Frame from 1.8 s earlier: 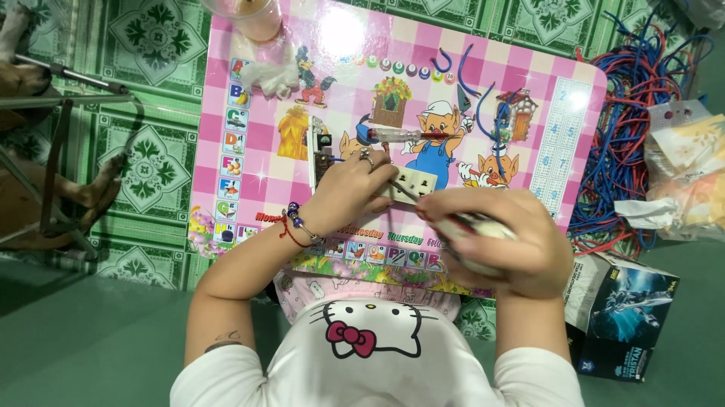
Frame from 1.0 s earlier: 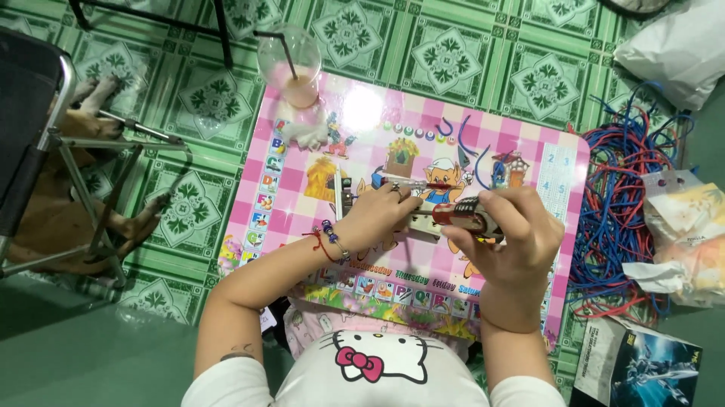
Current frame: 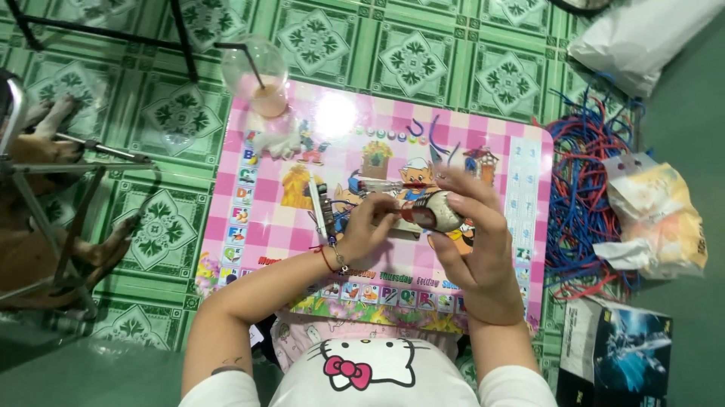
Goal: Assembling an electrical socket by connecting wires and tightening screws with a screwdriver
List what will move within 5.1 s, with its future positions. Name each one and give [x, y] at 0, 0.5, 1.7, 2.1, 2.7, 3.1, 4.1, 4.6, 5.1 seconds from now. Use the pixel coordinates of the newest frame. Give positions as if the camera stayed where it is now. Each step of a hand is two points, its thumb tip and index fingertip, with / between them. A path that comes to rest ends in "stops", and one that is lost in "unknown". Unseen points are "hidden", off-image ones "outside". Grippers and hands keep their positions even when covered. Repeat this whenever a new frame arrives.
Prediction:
screwdriver with stars-and-stripes handle: [428, 211] [440, 199] [419, 193] [433, 203] [444, 209] [438, 207] [435, 206] stops
right hand: [429, 235]/[446, 199] [423, 208]/[471, 194] [414, 216]/[441, 184] [416, 229]/[445, 185] [427, 232]/[472, 189] [419, 232]/[467, 189] [432, 231]/[459, 179] [421, 221]/[458, 190] [422, 226]/[460, 192]

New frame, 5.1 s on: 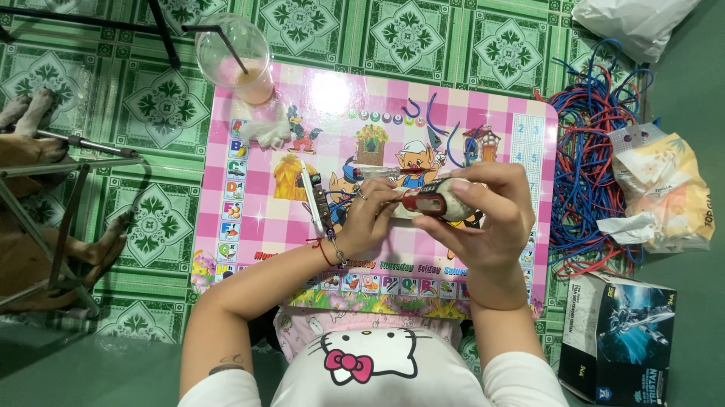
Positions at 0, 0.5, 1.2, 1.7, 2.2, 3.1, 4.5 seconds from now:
screwdriver with stars-and-stripes handle: [431, 202] [427, 204] [421, 206] [544, 231] [662, 292] [489, 198] [455, 230]
left hand: [396, 201]/[400, 196] [401, 208]/[401, 193] [394, 201]/[402, 197] [407, 228]/[392, 186] [410, 235]/[415, 222] [415, 225]/[413, 196] [412, 226]/[418, 198]
right hand: [420, 219]/[460, 183] [413, 222]/[461, 193] [414, 231]/[452, 205] [652, 286]/[666, 251] outside/[722, 337] [513, 207]/[540, 191] [423, 218]/[476, 221]

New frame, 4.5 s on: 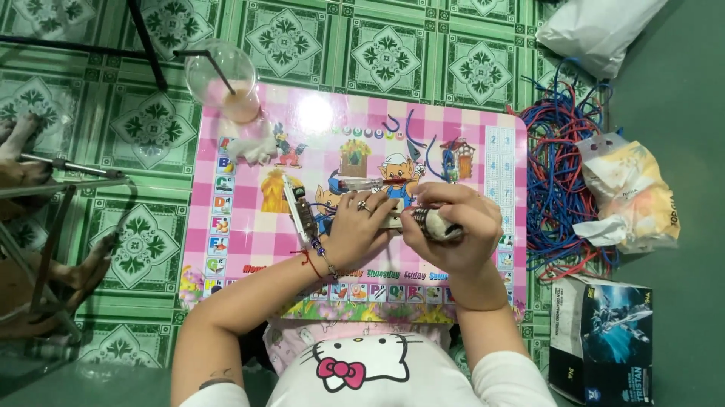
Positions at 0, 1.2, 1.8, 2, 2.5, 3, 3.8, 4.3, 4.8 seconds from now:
screwdriver with stars-and-stripes handle: [426, 222] [451, 202] [433, 197] [424, 194] [430, 197] [434, 200] [434, 214] [432, 219] [435, 222]
left hand: [393, 230]/[398, 203] [391, 220]/[397, 211] [390, 219]/[399, 205] [390, 218]/[395, 211] [390, 216]/[393, 213] [387, 216]/[392, 214] [394, 225]/[401, 211] [393, 226]/[395, 224] [393, 228]/[391, 224]
right hand: [397, 213]/[444, 211] [460, 185]/[553, 148] [440, 207]/[454, 181] [410, 204]/[440, 180] [415, 193]/[446, 175] [407, 196]/[436, 181] [422, 221]/[445, 209] [416, 223]/[440, 217] [420, 229]/[446, 225]

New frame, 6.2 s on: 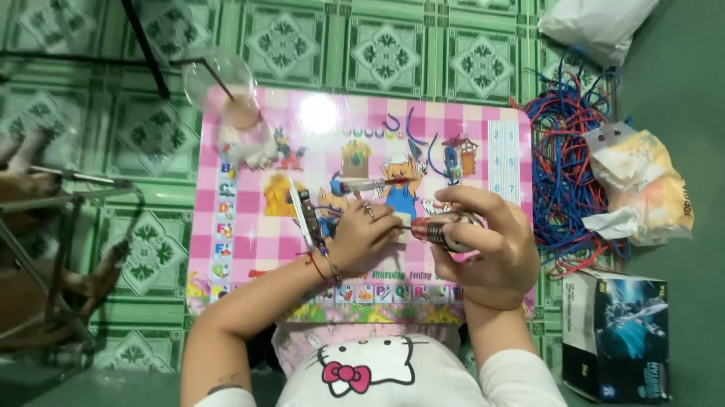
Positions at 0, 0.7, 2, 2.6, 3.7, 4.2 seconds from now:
left hand: [404, 235]/[401, 227] [411, 239]/[413, 219] [396, 230]/[400, 225] [396, 231]/[400, 226] [397, 231]/[395, 227] [398, 231]/[404, 221]
right hand: [428, 239]/[444, 235] [427, 225]/[437, 210] [423, 229]/[444, 218] [432, 230]/[446, 210] [441, 248]/[447, 231] [438, 237]/[450, 227]

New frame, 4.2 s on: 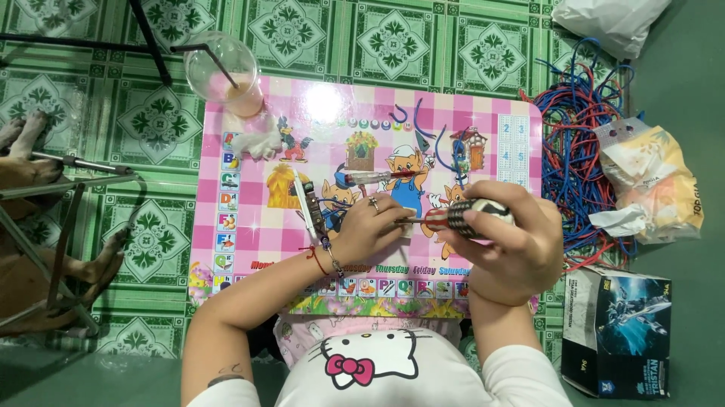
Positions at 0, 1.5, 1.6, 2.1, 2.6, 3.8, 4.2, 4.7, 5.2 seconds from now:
screwdriver with stars-and-stripes handle: [453, 217] [591, 314] [592, 316] [592, 322] [596, 328] [600, 335] [594, 334] [494, 265] [419, 223]
left hand: [405, 225]/[412, 214] [389, 227]/[391, 221] [399, 236]/[391, 218] [401, 230]/[397, 213] [389, 218]/[394, 214] [383, 221]/[395, 211] [353, 152]/[359, 140] [371, 199]/[379, 185] [363, 235]/[380, 206]
right hand: [451, 234]/[465, 224] [686, 372]/[690, 329] [686, 377]/[694, 330] [684, 404]/[693, 354] outside/[693, 360] outside/[702, 368] outside/[698, 368] [532, 337]/[569, 299] [423, 228]/[465, 215]

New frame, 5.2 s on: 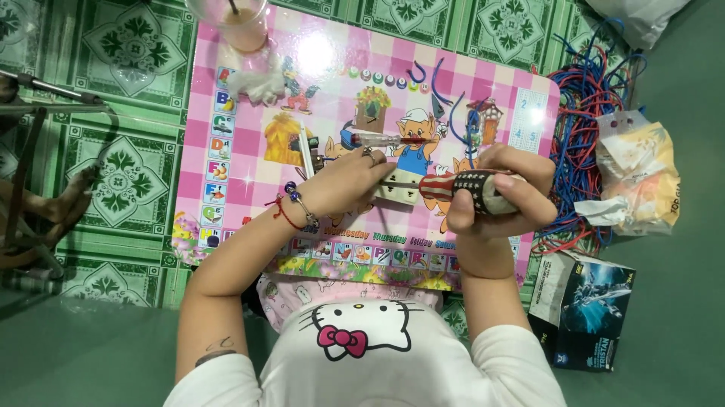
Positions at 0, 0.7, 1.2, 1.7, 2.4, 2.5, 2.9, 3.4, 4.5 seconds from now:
screwdriver with stars-and-stripes handle: [453, 189] [459, 182] [449, 178] [447, 171] [473, 174] [463, 186] [465, 186] [460, 180] [441, 176]
left hand: [367, 197]/[389, 168] [371, 200]/[388, 170] [373, 198]/[389, 170] [490, 206]/[511, 126] [488, 183]/[524, 131] [475, 199]/[523, 152] [497, 224]/[517, 193] [460, 197]/[509, 192] [424, 191]/[479, 181]
right hand: [456, 195]/[507, 184] [471, 184]/[518, 171] [439, 177]/[479, 160] [497, 215]/[510, 90] [475, 187]/[560, 44] [461, 201]/[541, 66] [460, 212]/[503, 163] [442, 191]/[488, 156] [442, 198]/[468, 157]

